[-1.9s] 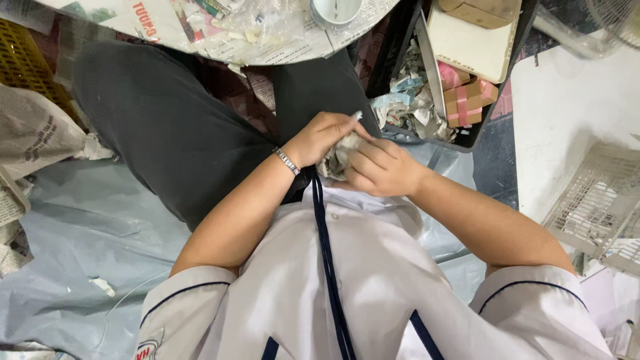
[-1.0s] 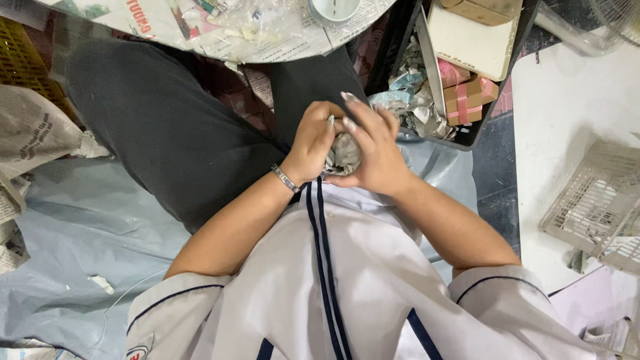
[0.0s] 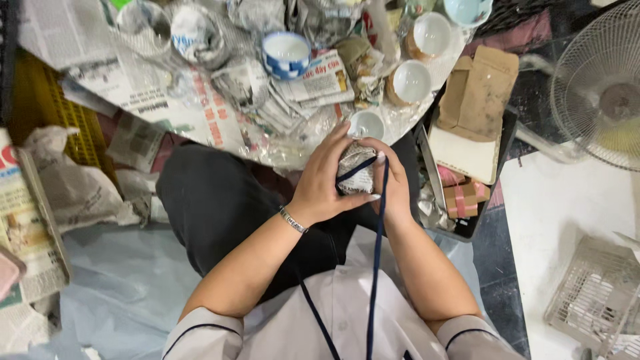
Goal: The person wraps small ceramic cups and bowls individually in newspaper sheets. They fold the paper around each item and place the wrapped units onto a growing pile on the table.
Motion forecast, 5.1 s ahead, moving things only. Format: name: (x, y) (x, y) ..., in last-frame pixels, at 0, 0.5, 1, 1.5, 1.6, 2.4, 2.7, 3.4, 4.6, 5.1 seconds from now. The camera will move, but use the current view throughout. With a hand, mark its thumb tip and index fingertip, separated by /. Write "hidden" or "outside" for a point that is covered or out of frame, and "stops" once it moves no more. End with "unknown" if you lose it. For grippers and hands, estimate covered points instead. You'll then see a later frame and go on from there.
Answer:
newspaper-wrapped cup: (356, 170) (338, 141) (288, 78) outside outside outside stops
newspaper sheet with blue print: (318, 80) (318, 80) (318, 80) (318, 80) (318, 80) (318, 80) (308, 85) (308, 92) (363, 51) (326, 98)
left hand: (372, 196)/(351, 134) (331, 160)/(338, 112) (274, 135)/(252, 78) (250, 111)/(243, 71) (254, 108)/(247, 71) (188, 108)/(203, 89) (219, 99)/(242, 94) (294, 108)/(295, 108) (320, 119)/(316, 88) (310, 111)/(324, 114)
right hand: (381, 153)/(363, 143) (363, 145)/(342, 123) (294, 69)/(292, 43) outside outside (282, 65)/(287, 41) (328, 108)/(317, 76) (329, 96)/(318, 71) (378, 69)/(381, 59) (340, 125)/(348, 96)

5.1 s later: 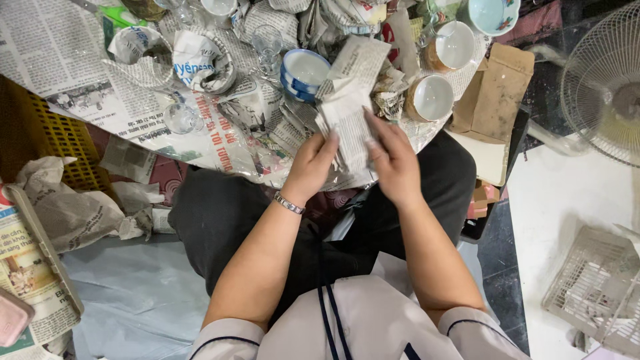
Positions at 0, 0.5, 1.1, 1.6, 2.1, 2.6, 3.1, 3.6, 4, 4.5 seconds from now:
newspaper sheet with blue print: (348, 115) (343, 112) (366, 135) (324, 151) (361, 141) (405, 171) (440, 255) (399, 159) (450, 211) (473, 263)
left hand: (334, 133)/(345, 132) (330, 131)/(304, 98) (326, 146)/(293, 115) (326, 155)/(323, 140) (329, 164)/(324, 149) (323, 158)/(325, 155) (315, 218)/(332, 222) (292, 202)/(302, 202) (319, 237)/(323, 230) (371, 199)/(373, 183)
right hand: (365, 147)/(373, 114) (365, 145)/(361, 132) (411, 129)/(399, 110) (329, 189)/(358, 132) (438, 134)/(420, 142) (472, 141)/(477, 127) (521, 246)/(500, 234) (494, 193)/(477, 176) (536, 239)/(519, 199) (544, 218)/(540, 223)

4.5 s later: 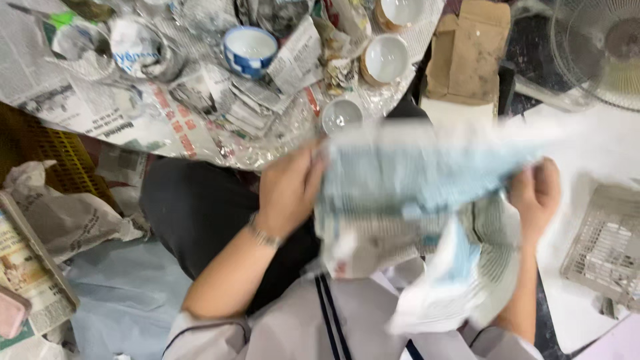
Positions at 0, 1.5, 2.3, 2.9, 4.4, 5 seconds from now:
newspaper sheet with blue print: (425, 210) (408, 194) (413, 186) (396, 177) (407, 198) (413, 204)
stack of ceramic bowls: hidden hidden outside outside hidden (239, 23)
left hand: (324, 162)/(323, 146) (371, 279)/(363, 276) (392, 222)/(403, 185) (408, 201)/(420, 190) (384, 236)/(396, 212) (384, 237)/(395, 214)
right hand: (520, 166)/(517, 172) (458, 160)/(450, 136) outside outside unknown

